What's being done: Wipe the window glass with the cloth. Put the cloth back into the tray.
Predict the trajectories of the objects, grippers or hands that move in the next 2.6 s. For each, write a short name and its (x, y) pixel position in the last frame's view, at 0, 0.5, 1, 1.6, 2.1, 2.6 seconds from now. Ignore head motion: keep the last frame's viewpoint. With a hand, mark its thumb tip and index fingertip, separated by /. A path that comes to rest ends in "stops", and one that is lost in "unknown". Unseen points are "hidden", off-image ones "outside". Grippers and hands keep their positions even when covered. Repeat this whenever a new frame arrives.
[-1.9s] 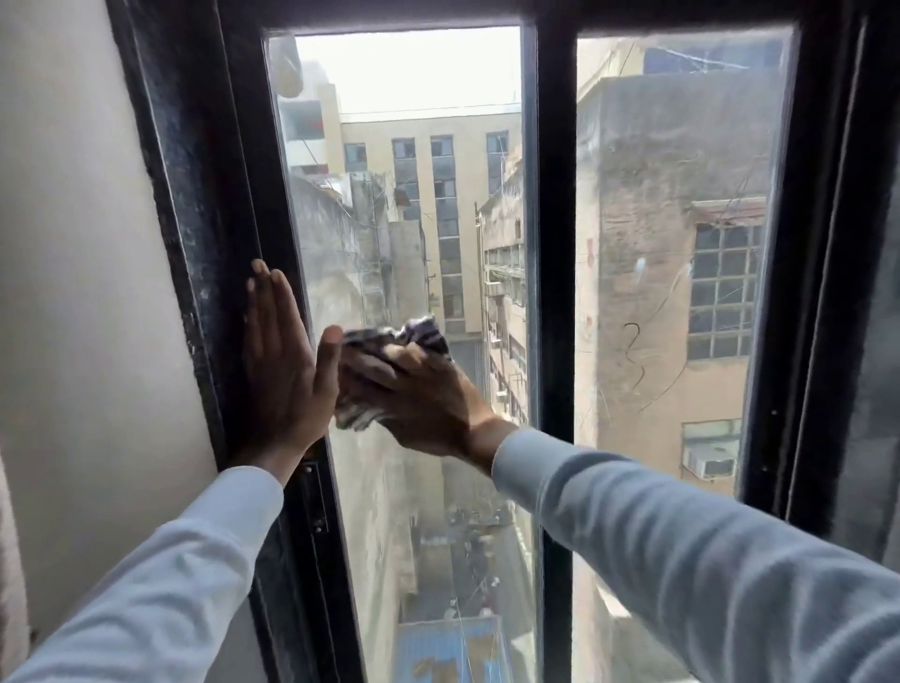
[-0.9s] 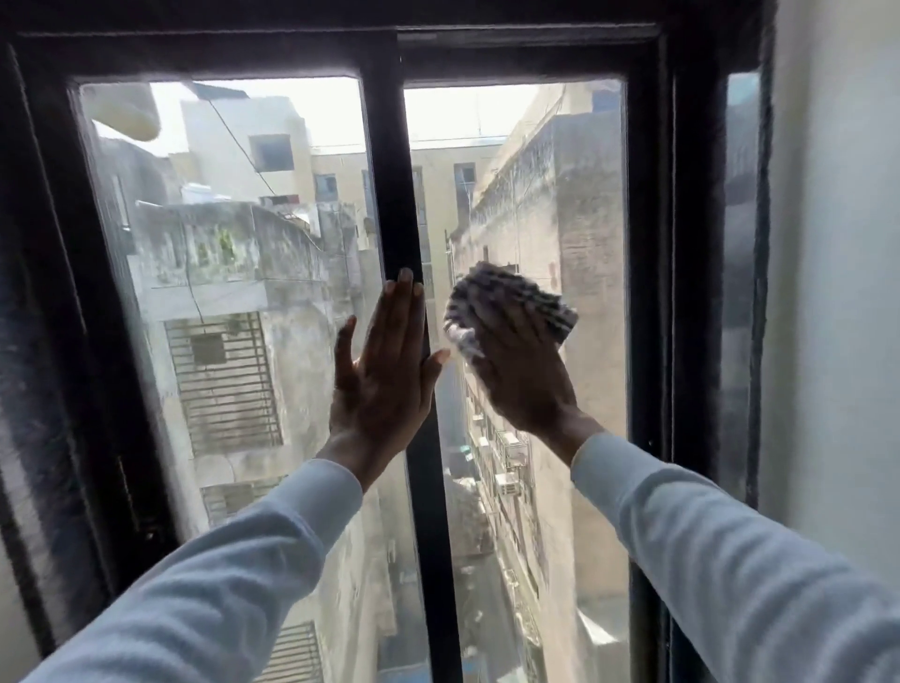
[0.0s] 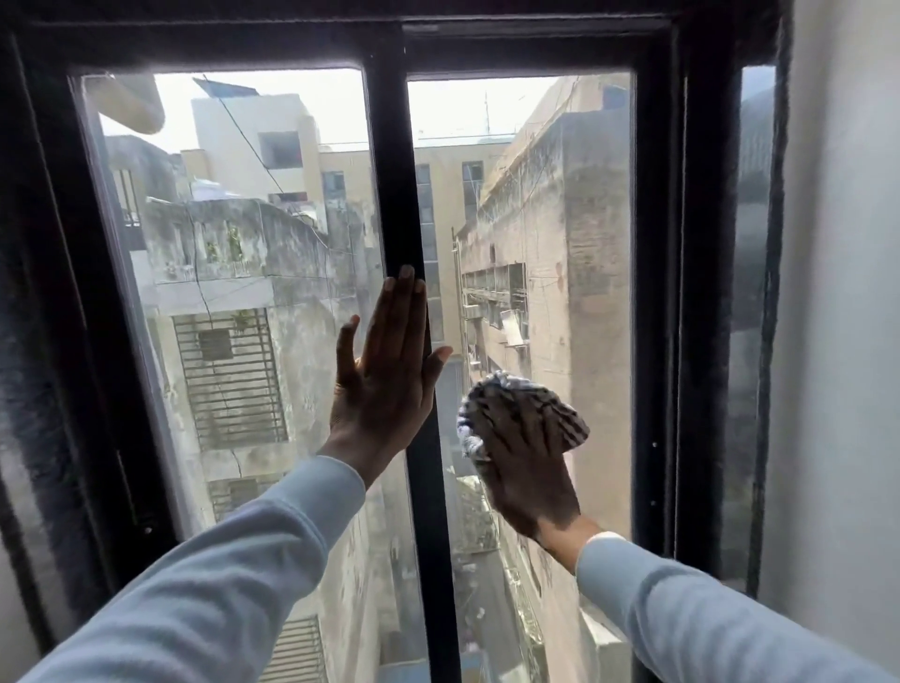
checkered cloth: (519, 418) (502, 312) (494, 349) (437, 404) outside hidden
left hand: (440, 345)/(411, 284) (446, 349)/(415, 283) (431, 329)/(456, 372) (253, 323)/(300, 412) outside unknown
right hand: (477, 451)/(468, 401) (476, 358)/(458, 312) (560, 280)/(485, 311) (563, 341)/(519, 379) outside unknown

